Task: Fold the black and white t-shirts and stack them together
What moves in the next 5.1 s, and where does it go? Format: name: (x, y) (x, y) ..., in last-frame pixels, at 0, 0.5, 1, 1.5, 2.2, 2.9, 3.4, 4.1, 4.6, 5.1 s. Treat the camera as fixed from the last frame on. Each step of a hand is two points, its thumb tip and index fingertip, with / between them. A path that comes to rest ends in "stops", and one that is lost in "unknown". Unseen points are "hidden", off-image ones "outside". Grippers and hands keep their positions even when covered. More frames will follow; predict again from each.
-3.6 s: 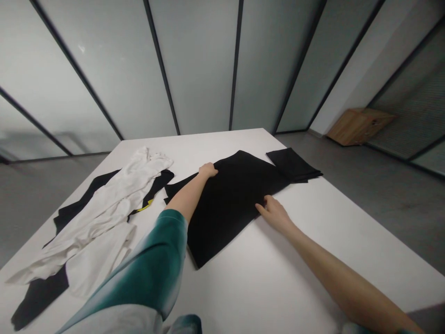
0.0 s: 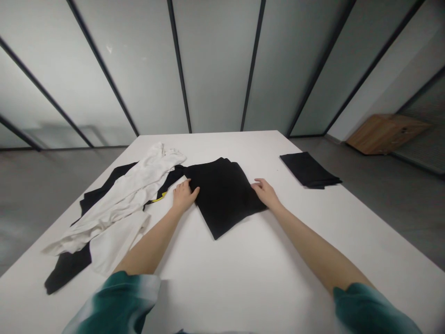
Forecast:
black t-shirt: (225, 193) (220, 193) (239, 187) (236, 186) (238, 187) (238, 187) (237, 187) (236, 183) (233, 181) (231, 187)
left hand: (197, 188)/(191, 180) (194, 187)/(189, 180) (195, 187)/(189, 180) (222, 219)/(223, 197) (217, 212)/(217, 208) (206, 201)/(210, 193) (212, 216)/(219, 195) (212, 205)/(220, 199) (198, 194)/(201, 197) (205, 170)/(205, 174)
right hand: (253, 184)/(252, 181) (230, 171)/(234, 171) (259, 165)/(265, 161) (259, 192)/(261, 184) (269, 194)/(265, 193) (263, 191)/(263, 188) (264, 192)/(263, 187) (250, 209)/(241, 197) (267, 199)/(262, 195) (254, 176)/(252, 173)

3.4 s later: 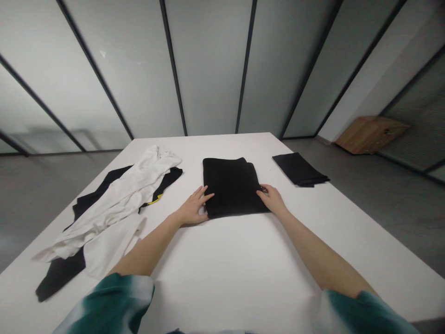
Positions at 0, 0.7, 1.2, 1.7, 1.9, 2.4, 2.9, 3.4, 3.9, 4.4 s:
left hand: (208, 216)/(215, 195) (208, 205)/(216, 200) (193, 195)/(197, 197) (200, 171)/(200, 175) (200, 174)/(199, 170) (216, 197)/(211, 184) (214, 196)/(211, 185) (193, 182)/(193, 186) stops
right hand: (257, 191)/(257, 186) (244, 208)/(236, 197) (260, 198)/(256, 194) (248, 176)/(246, 173) (245, 178)/(245, 171) (235, 196)/(236, 184) (237, 194)/(236, 185) (260, 181)/(258, 182) (251, 181)/(253, 191) (243, 189)/(244, 183)

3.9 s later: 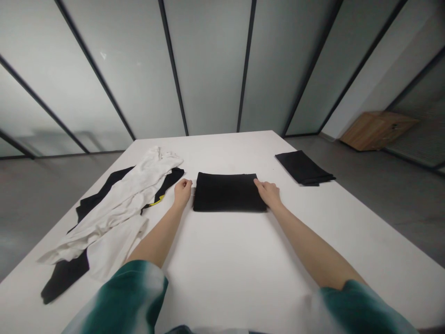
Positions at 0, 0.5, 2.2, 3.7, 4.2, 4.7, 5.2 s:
black t-shirt: (229, 192) (227, 192) hidden (304, 161) stops
right hand: (253, 181)/(255, 191) (245, 190)/(246, 182) unknown

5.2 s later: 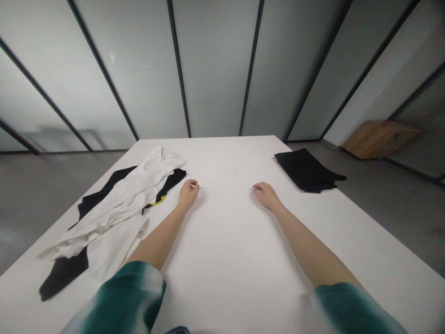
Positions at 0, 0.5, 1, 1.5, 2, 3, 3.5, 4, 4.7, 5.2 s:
white t-shirt: (124, 200) (124, 200) (124, 193) (205, 168) (210, 194) (221, 189) (219, 194) (218, 195) (209, 194) (217, 206)
left hand: (196, 186)/(197, 184) (180, 176)/(184, 172) (160, 164)/(160, 165) (205, 143)/(214, 148) (240, 203)/(236, 206) (206, 175)/(207, 178) (220, 189)/(221, 188) (216, 188)/(219, 185) (225, 190)/(226, 187) (220, 189)/(221, 191)
right hand: (254, 190)/(251, 189) (254, 190)/(251, 188) (254, 190)/(251, 188) (251, 189)/(252, 181) (238, 196)/(239, 183) (272, 186)/(271, 181) (265, 184)/(262, 181) (249, 194)/(246, 187) (240, 200)/(233, 200) (237, 204)/(230, 198)

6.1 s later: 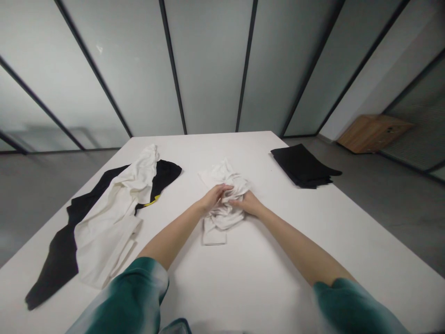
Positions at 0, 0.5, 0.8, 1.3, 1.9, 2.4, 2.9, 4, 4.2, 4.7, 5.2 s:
white t-shirt: (224, 202) (232, 202) (228, 195) (228, 194) (227, 185) (226, 179) (223, 179) (222, 182) (224, 182) (220, 191) (229, 223)
left hand: (225, 182)/(230, 191) (226, 197)/(227, 194) (219, 186)/(218, 190) (221, 184)/(222, 185) (218, 160)/(213, 163) (210, 155)/(200, 157) (196, 144)/(188, 148) (204, 156)/(204, 150) (200, 153)/(199, 154) (204, 185)/(201, 174) (214, 199)/(211, 203)
right hand: (230, 201)/(229, 188) (244, 194)/(240, 192) (251, 181)/(249, 184) (257, 181)/(251, 178) (268, 158)/(262, 154) (267, 147)/(268, 153) (261, 147)/(263, 153) (262, 156)/(265, 163) (268, 155)/(265, 158) (243, 190)/(245, 177) (255, 189)/(251, 189)

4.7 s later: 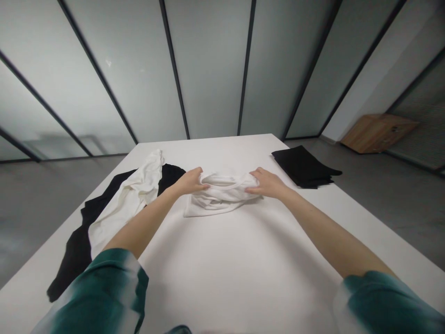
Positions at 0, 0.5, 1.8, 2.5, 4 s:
white t-shirt: (223, 192) (233, 223) (223, 192) (225, 186) (224, 201)
left hand: (208, 187)/(205, 176) (218, 199)/(215, 203) (206, 193)/(202, 186) (197, 206)/(203, 200) (204, 200)/(198, 189)
right hand: (246, 190)/(248, 178) (258, 190)/(254, 190) (242, 190)/(245, 180) (250, 202)/(250, 195) (245, 203)/(248, 191)

